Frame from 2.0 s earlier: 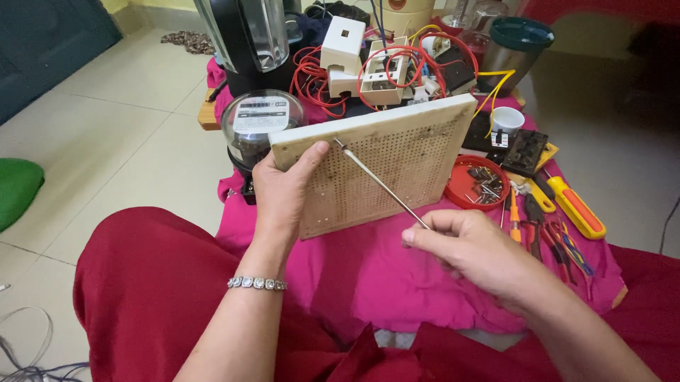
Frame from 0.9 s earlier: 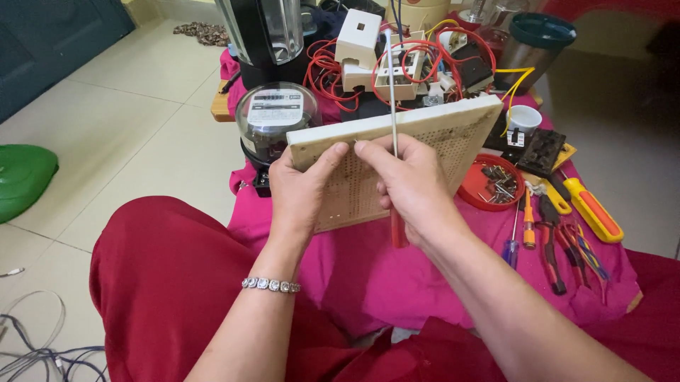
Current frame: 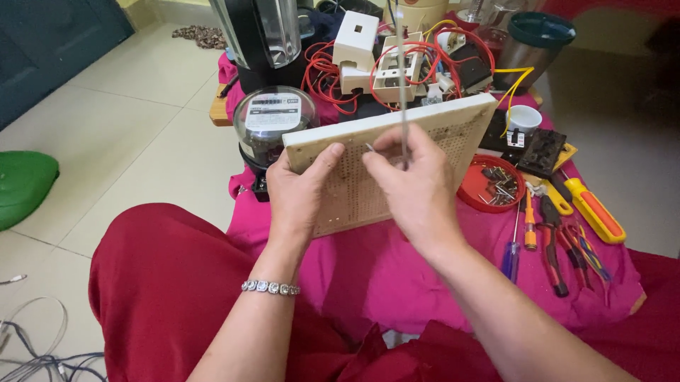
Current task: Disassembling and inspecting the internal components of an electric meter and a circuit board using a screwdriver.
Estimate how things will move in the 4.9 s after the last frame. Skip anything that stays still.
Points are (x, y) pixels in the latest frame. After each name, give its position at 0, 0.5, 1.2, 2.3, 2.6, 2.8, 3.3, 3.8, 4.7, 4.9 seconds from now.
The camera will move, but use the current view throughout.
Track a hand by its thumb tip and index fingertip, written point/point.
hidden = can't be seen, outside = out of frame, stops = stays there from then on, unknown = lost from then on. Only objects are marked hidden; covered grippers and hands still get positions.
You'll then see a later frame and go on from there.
white perforated board: (389, 164) (386, 166) (374, 161) (380, 230) (374, 255) (366, 253) (366, 251) (360, 239) (381, 221) (381, 220)
long red-handled screwdriver: (405, 138) (520, 189) (514, 206) (503, 265) (475, 230) (470, 227) (451, 212) (451, 212) hidden hidden
left hand: (348, 145)/(329, 150) (343, 144)/(328, 148) (322, 181)/(314, 176) (313, 191)/(311, 198) (319, 209)/(318, 226) (317, 211)/(310, 227) (312, 201)/(305, 215) (297, 196)/(307, 209) (307, 202)/(314, 219) (307, 203)/(310, 219)
right hand: (369, 159)/(376, 150) (497, 184)/(495, 187) (486, 202)/(489, 192) (476, 221)/(476, 213) (472, 226)/(466, 215) (465, 225)/(462, 214) (477, 188)/(472, 182) (504, 186)/(499, 185) (540, 202)/(532, 199) (518, 214)/(518, 204)

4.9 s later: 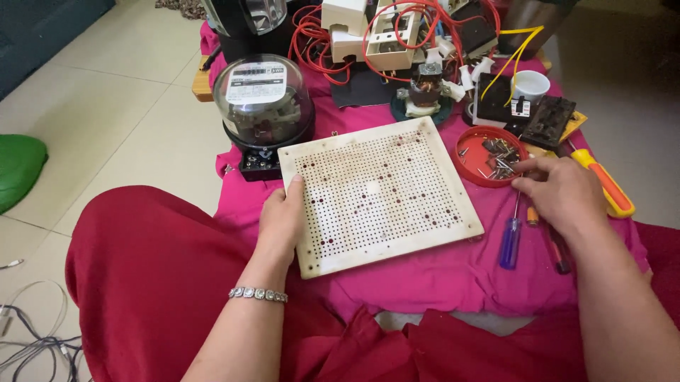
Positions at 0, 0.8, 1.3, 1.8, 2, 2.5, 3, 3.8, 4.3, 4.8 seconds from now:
yellow plastic block: (574, 122) (574, 122) (574, 122) (574, 122) (574, 122) (574, 122) (574, 122) (574, 122) (565, 135) (565, 137)
left hand: (296, 179)/(301, 197) (303, 177)/(310, 192) stops
right hand: (520, 185)/(520, 174) (479, 187)/(480, 180) (499, 156)/(504, 155) (479, 162)/(485, 161) (481, 148)/(489, 154) (485, 146)/(476, 139) (499, 152)/(484, 149) (577, 175)/(581, 171) (550, 163)/(562, 166) (557, 169)/(565, 168)

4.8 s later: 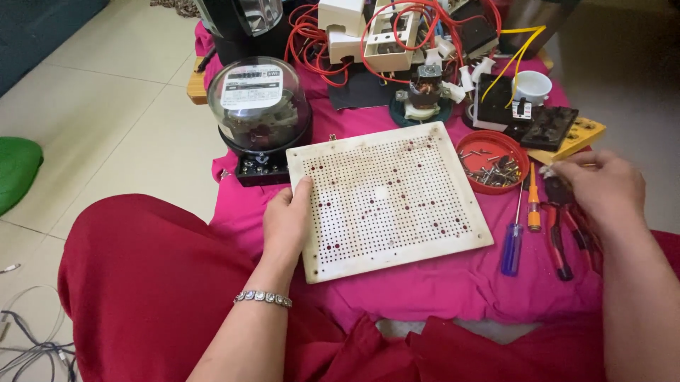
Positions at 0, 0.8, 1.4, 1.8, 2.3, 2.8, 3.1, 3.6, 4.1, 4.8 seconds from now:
small white cup: (531, 88) (531, 88) (531, 88) (538, 82) (574, 76) (548, 179) (506, 209) (520, 215) (517, 205) (514, 206)
right hand: (561, 172)/(569, 171) (584, 130)/(587, 132) (535, 94)/(568, 85) (524, 90)/(556, 64) (564, 75)/(612, 40) (540, 191)/(574, 142) (497, 223)/(523, 180) (507, 228)/(532, 193) (500, 213)/(540, 186) (562, 180)/(555, 173)

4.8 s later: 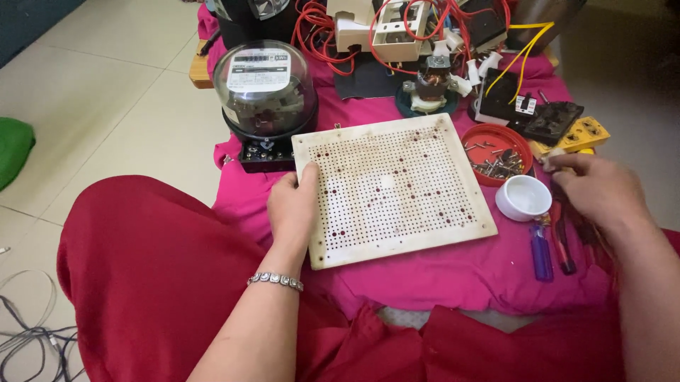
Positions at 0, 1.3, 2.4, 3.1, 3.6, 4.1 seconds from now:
small grey cloth wad: (552, 159) (517, 194) stops
right hand: (564, 175)/(557, 168) (523, 198)/(516, 194) (546, 190)/(526, 183) (525, 188)/(520, 185) (529, 185)/(530, 183) (535, 199)/(527, 183)

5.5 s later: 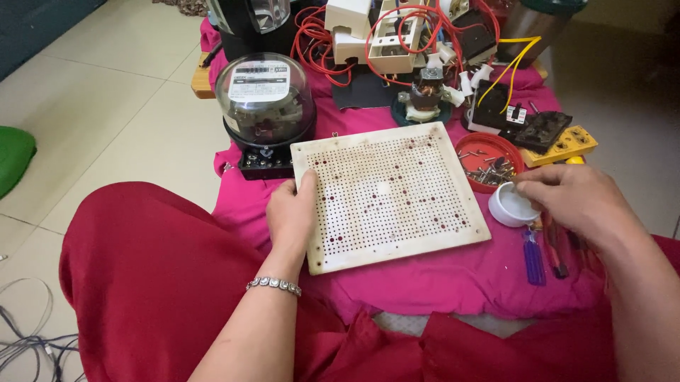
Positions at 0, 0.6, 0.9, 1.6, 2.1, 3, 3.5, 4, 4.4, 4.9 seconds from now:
small grey cloth wad: (516, 199) (513, 201) (515, 201) (516, 197) (513, 199) (516, 198) (515, 201) (513, 200) (524, 191) (529, 184)
right hand: (525, 187)/(525, 187) (520, 200)/(529, 197) (514, 195)/(516, 186) (525, 190)/(519, 183) (515, 194)/(513, 194) (530, 205)/(518, 185) (517, 199)/(522, 192) (515, 201)/(514, 196) (528, 189)/(523, 184) (524, 193)/(529, 178)

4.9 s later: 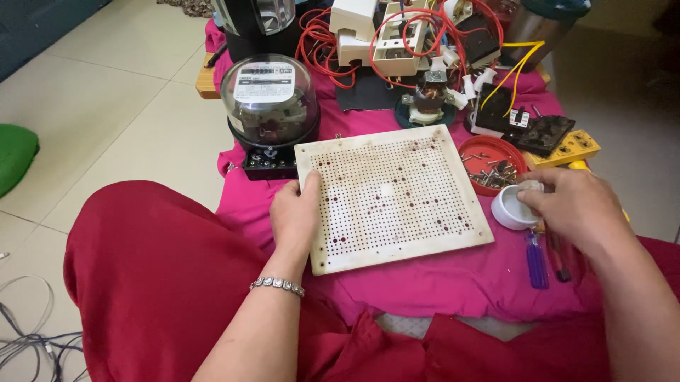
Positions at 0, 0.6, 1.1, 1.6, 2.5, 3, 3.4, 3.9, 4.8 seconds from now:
small grey cloth wad: (530, 188) (520, 192) (515, 202) (521, 202) (530, 194) (530, 192) (527, 195) (517, 203) (517, 204)
right hand: (525, 197)/(530, 182) (520, 193)/(522, 189) (516, 196)/(521, 186) (522, 193)/(522, 184) (511, 203)/(527, 190) (522, 195)/(532, 185) (533, 203)/(531, 189) (530, 201)/(520, 190) (523, 201)/(519, 196)

